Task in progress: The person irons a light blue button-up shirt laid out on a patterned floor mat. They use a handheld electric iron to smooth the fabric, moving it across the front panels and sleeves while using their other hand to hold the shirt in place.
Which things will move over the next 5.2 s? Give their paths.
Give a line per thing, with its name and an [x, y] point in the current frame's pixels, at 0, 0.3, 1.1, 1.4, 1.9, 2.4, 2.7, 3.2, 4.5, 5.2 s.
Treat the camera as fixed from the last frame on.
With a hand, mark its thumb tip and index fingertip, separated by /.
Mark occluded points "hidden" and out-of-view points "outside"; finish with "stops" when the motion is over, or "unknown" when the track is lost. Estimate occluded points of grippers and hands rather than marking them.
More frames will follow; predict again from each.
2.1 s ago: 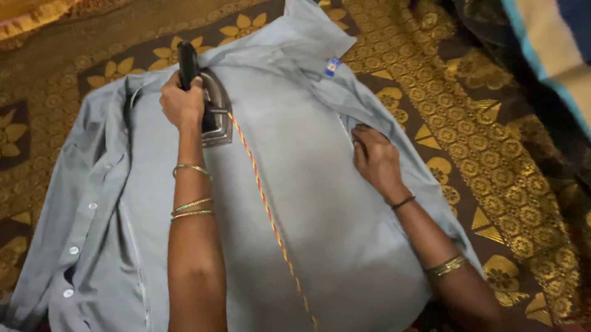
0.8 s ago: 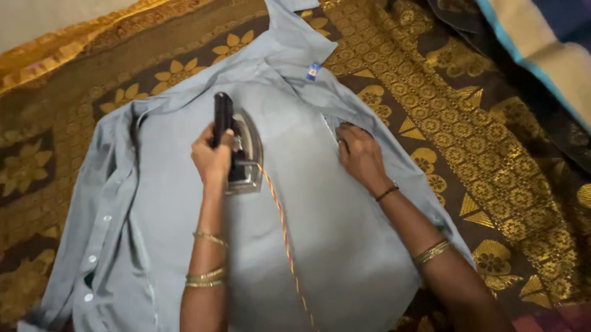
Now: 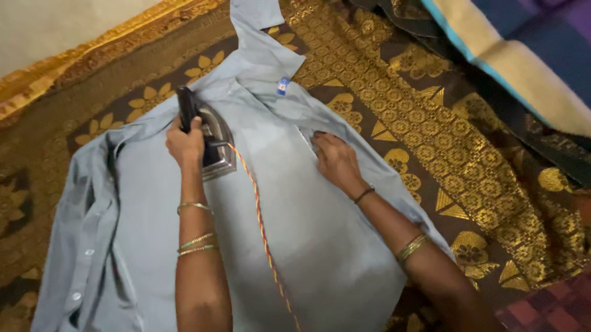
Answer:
steel electric iron with black handle: [207, 136] [222, 172] [236, 133] [236, 116] [238, 136] [255, 181] [258, 159] [259, 121] [276, 148] [272, 130]
left hand: [198, 118]/[187, 114] [213, 160]/[206, 150] [229, 118]/[223, 111] [228, 97]/[221, 94] [231, 120]/[223, 115] [250, 169]/[245, 159] [253, 145]/[250, 141] [255, 100]/[247, 101] [273, 132]/[261, 124] [264, 110]/[255, 110]
right hand: [321, 150]/[314, 139] [319, 149]/[311, 140] [322, 151]/[313, 138] [322, 152]/[315, 140] [315, 150]/[307, 136] [314, 154]/[303, 138] [316, 154]/[305, 136] [318, 152]/[306, 134] [318, 142]/[301, 131] [320, 139]/[304, 129]

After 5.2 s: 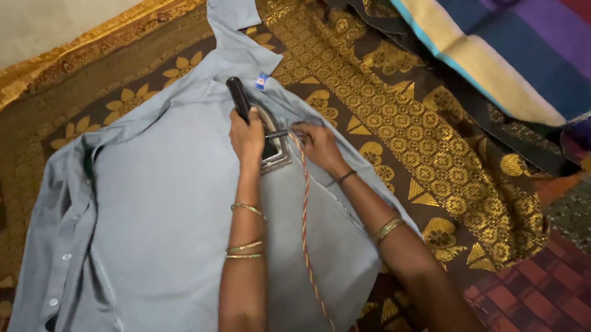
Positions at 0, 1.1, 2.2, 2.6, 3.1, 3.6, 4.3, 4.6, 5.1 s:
steel electric iron with black handle: [261, 129] [286, 163] [306, 181] [305, 167] [322, 198] [321, 206] [331, 202] [335, 207] [334, 207]
left hand: [253, 109]/[243, 110] [288, 158]/[255, 139] [314, 181]/[277, 158] [308, 164]/[275, 147] [326, 198]/[290, 178] [330, 210]/[296, 187] outside/[395, 287] outside/[413, 288] outside/[426, 311]
right hand: [308, 137]/[292, 127] [308, 138]/[293, 130] [307, 131]/[299, 128] [313, 133]/[301, 129] [314, 133]/[302, 130] [319, 128]/[312, 126] [405, 210]/[406, 181] [325, 220]/[326, 175] [320, 209]/[318, 165]

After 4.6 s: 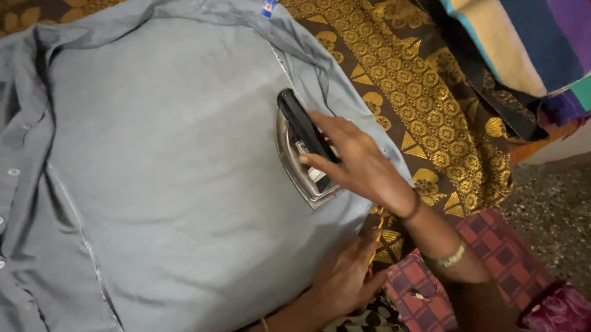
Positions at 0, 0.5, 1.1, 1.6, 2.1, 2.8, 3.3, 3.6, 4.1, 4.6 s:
steel electric iron with black handle: [311, 149] [306, 151] [329, 188] [308, 182] [247, 153] [311, 230] [292, 224] [246, 203] [245, 208] [282, 234]
left hand: [389, 273]/[373, 229] [404, 293]/[385, 248] [391, 328]/[380, 302] [355, 308]/[345, 259] [366, 297]/[362, 247] outside/[328, 323] [132, 229]/[98, 206] [108, 228]/[73, 212] [96, 236]/[66, 217] [92, 242]/[77, 224]
right hand: [308, 157]/[317, 108] [298, 148]/[303, 99] [328, 187]/[331, 138] [306, 188]/[288, 144] [230, 156]/[208, 110] [301, 240]/[283, 190] [286, 231]/[262, 187] [235, 206]/[212, 162] [235, 215]/[212, 173] [265, 252]/[247, 217]

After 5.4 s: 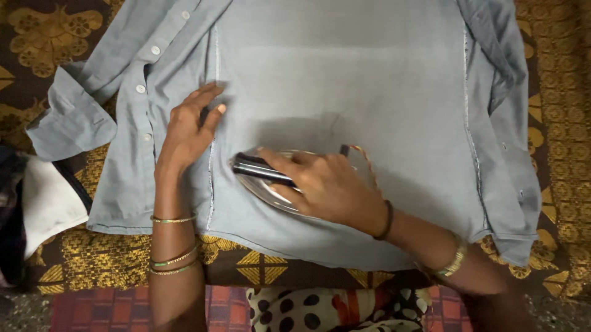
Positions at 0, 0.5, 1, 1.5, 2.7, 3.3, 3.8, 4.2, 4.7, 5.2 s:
steel electric iron with black handle: [286, 180] [287, 181] [390, 220] [357, 225] [263, 198] [341, 227] [329, 230] [282, 226] [264, 219] [373, 216]
left hand: [220, 109]/[220, 88] [210, 106]/[216, 92] [212, 107]/[218, 91] [214, 107]/[220, 91] [203, 108]/[216, 93] [192, 111]/[206, 95] [203, 108]/[215, 95] [203, 109]/[216, 95] [205, 108]/[218, 94] [206, 102]/[218, 86]
right hand: [271, 188]/[263, 149] [272, 186]/[267, 141] [390, 230]/[389, 190] [364, 241]/[352, 203] [249, 197]/[242, 155] [346, 244]/[330, 201] [335, 247]/[313, 206] [284, 241]/[263, 207] [255, 234]/[233, 196] [368, 214]/[358, 170]

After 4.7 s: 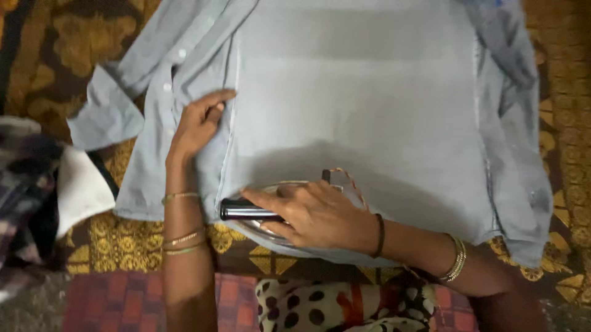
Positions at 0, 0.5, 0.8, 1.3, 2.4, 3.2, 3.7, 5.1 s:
steel electric iron with black handle: [275, 212] [383, 212] [409, 211] [380, 173] [343, 55] [431, 142] [431, 117] [422, 57]
left hand: [220, 107]/[233, 94] [221, 101]/[233, 86] [259, 88]/[263, 63] [278, 76]/[261, 51] [278, 78]/[266, 52] [266, 75]/[256, 52] [270, 76]/[261, 50] [266, 75]/[260, 48]
right hand: [266, 227]/[245, 190] [378, 209]/[368, 166] [406, 208]/[413, 161] [379, 167]/[395, 123] [333, 29]/outside [424, 144]/[460, 108] [424, 118]/[457, 80] [423, 54]/[459, 12]

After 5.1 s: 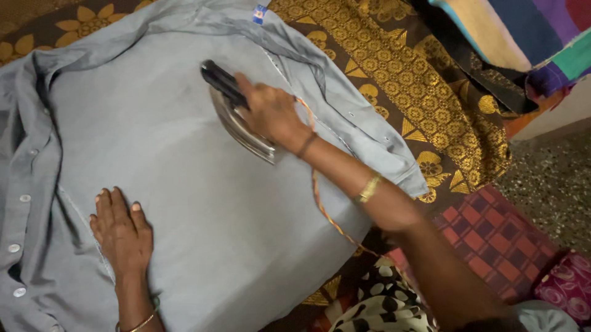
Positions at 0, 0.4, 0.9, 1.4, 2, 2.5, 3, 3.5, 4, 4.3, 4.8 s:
steel electric iron with black handle: [242, 113] [306, 160] [295, 143] [254, 97] [213, 53] [219, 69] [219, 104] [189, 66] [180, 54] [189, 77] [206, 125]
right hand: [242, 110]/[239, 73] [313, 161]/[315, 120] [300, 140]/[302, 104] [252, 92]/[252, 63] [202, 37]/[204, 9] [209, 63]/[208, 32] [210, 98]/[204, 71] [175, 54]/[173, 29] [160, 39]/[167, 21] [181, 73]/[173, 40] [199, 123]/[187, 94]

